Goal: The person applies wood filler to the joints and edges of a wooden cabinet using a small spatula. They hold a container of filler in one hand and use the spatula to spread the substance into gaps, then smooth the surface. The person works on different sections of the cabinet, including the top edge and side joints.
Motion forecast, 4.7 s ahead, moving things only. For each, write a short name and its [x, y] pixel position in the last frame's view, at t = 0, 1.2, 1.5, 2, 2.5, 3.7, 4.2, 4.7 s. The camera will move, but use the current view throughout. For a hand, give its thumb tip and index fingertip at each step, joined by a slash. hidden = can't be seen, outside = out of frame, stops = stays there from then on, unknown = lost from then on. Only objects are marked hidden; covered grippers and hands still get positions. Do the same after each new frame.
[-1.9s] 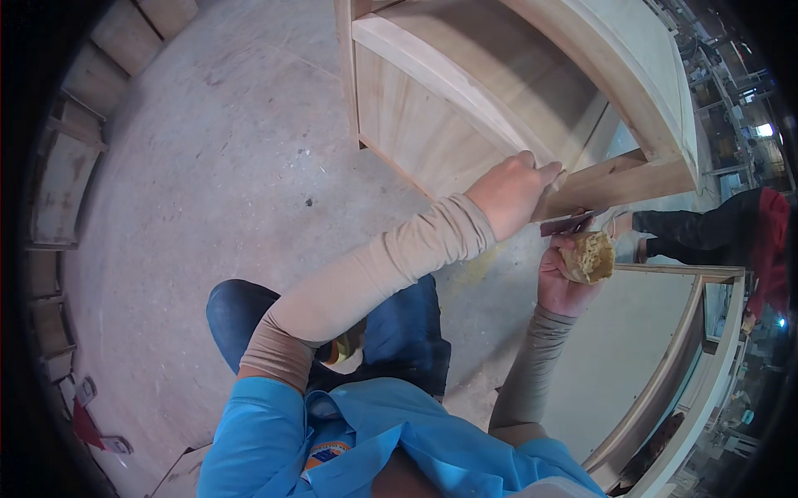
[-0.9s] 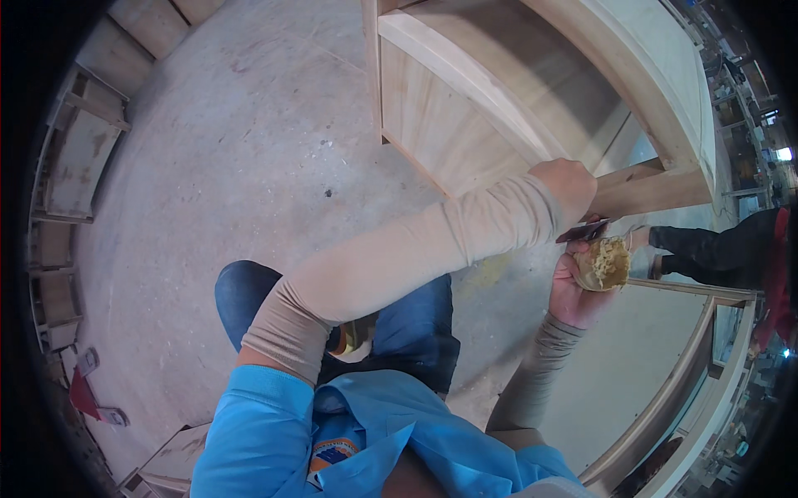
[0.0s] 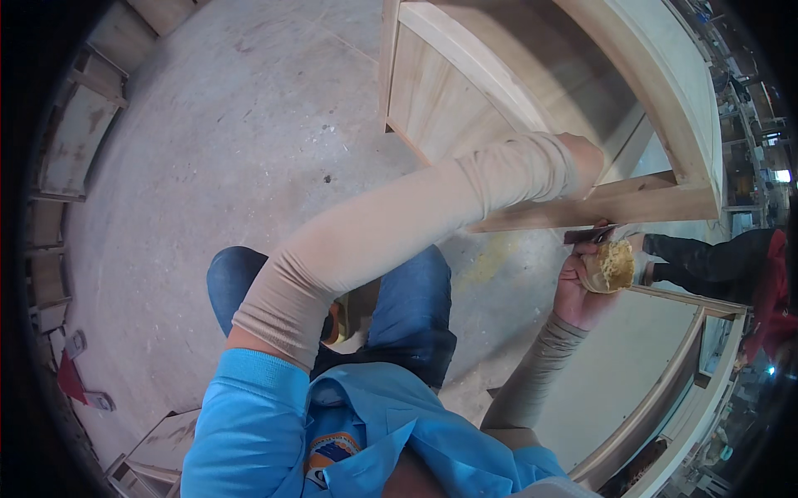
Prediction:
jar of yellow wood filler: [607, 266] [611, 265] [611, 263] [612, 263] [612, 263] [610, 261] [570, 281] [516, 286]
maroon sandpaper strip: [587, 234] [589, 236] [589, 235] [591, 234] [590, 234] [591, 231] [555, 237] [498, 242]
small metal spatula: hidden [583, 194] [590, 181] [577, 196] [587, 190] [564, 206] [406, 223] [457, 205]
left hand: [578, 188]/[583, 184] [581, 184]/[554, 191] [578, 174]/[560, 184] [557, 186]/[562, 192] [573, 184]/[580, 183] [550, 200]/[557, 200] [406, 226]/[430, 209] [459, 224]/[472, 203]
right hand: [624, 268]/[613, 228] [630, 267]/[618, 230] [631, 266]/[619, 229] [630, 265]/[619, 229] [631, 265]/[617, 227] [628, 263]/[615, 221] [594, 272]/[571, 233] [541, 273]/[511, 239]

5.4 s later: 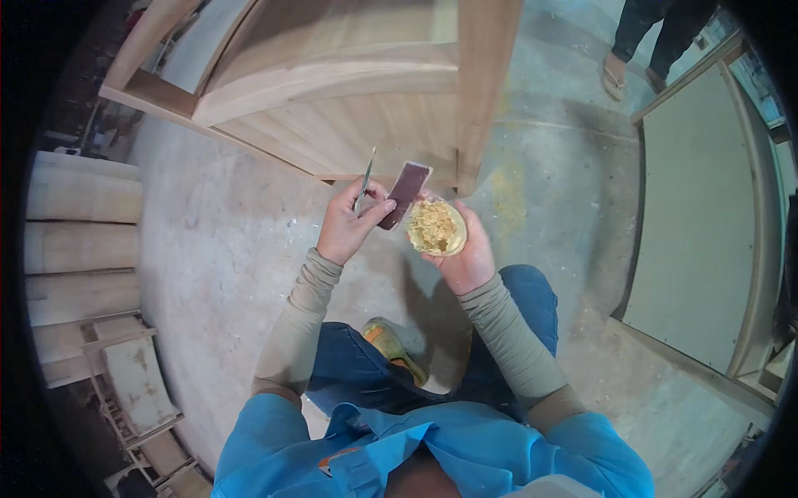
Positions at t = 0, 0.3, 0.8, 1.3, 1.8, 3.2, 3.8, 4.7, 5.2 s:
jar of yellow wood filler: [436, 228] [469, 215] [492, 194] [442, 207] [437, 210] [335, 269] [349, 277] [346, 289] [353, 287]
maroon sandpaper strip: [404, 195] [406, 210] [421, 196] [403, 177] [434, 175] [316, 249] [303, 292] [312, 293] [316, 289]
small metal spatula: [365, 182] [368, 198] [383, 186] [361, 177] [372, 184] [292, 252] [289, 297] [307, 307] [312, 304]
left hand: [391, 206]/[383, 199] [392, 218]/[384, 213] [406, 205]/[400, 197] [392, 189]/[385, 182] [397, 195]/[393, 182] [309, 257]/[311, 258] [300, 297]/[304, 298] [310, 299]/[315, 299] [315, 295]/[319, 296]
right hand: [461, 201]/[424, 190] [489, 195]/[460, 178] [517, 175]/[488, 159] [470, 185]/[436, 178] [462, 185]/[431, 177] [343, 247]/[321, 245] [348, 257]/[328, 268] [336, 267]/[331, 280] [345, 265]/[340, 278]

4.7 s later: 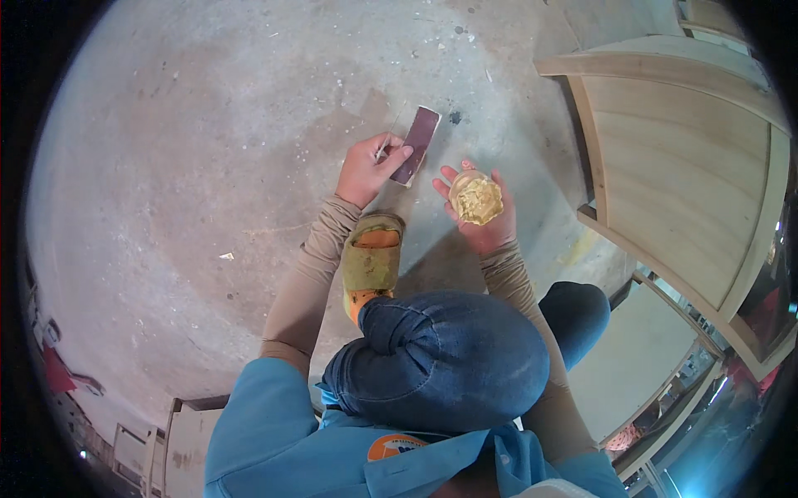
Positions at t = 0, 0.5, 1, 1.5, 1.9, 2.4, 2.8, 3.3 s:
jar of yellow wood filler: [476, 198] [479, 201] [473, 203] [478, 192] [517, 193] [608, 235] [674, 270] [644, 271]
maroon sandpaper strip: [415, 146] [418, 143] [420, 137] [464, 138] [541, 155] [643, 205] [712, 222] [691, 200]
small metal spatula: [380, 151] [386, 150] [392, 147] [459, 166] [523, 189] [612, 226] [706, 247] [681, 247]
left hand: [409, 150]/[404, 154] [411, 150]/[408, 153] [410, 147]/[407, 143] [444, 177]/[467, 161] [512, 230]/[541, 178] [595, 261]/[632, 224] [650, 299]/[687, 246] [631, 318]/[642, 236]
right hand: [497, 169]/[459, 162] [496, 172]/[463, 168] [492, 177]/[463, 175] [502, 170]/[477, 158] [540, 184]/[521, 165] [622, 239]/[610, 207] [710, 351]/[717, 344] [747, 347]/[755, 315]

